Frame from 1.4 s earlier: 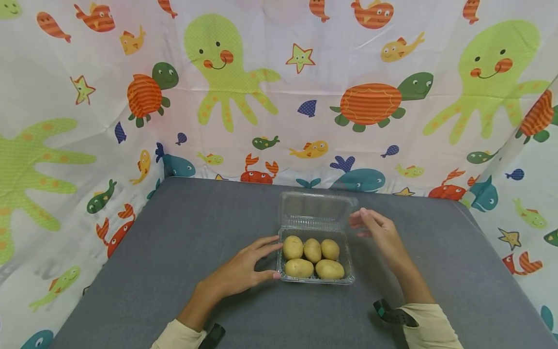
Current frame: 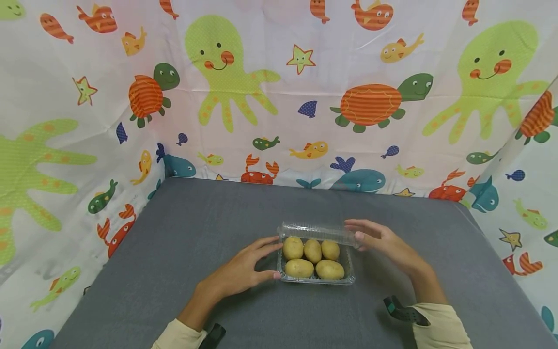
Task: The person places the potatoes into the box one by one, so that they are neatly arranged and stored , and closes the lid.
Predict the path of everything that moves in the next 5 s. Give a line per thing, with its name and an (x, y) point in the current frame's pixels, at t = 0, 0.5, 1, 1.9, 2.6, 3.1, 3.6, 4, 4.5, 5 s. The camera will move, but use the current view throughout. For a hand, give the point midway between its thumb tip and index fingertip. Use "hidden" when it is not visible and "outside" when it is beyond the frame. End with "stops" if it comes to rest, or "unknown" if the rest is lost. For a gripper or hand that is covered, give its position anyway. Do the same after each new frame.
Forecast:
right hand: (353, 228) (351, 236) (349, 242) unknown

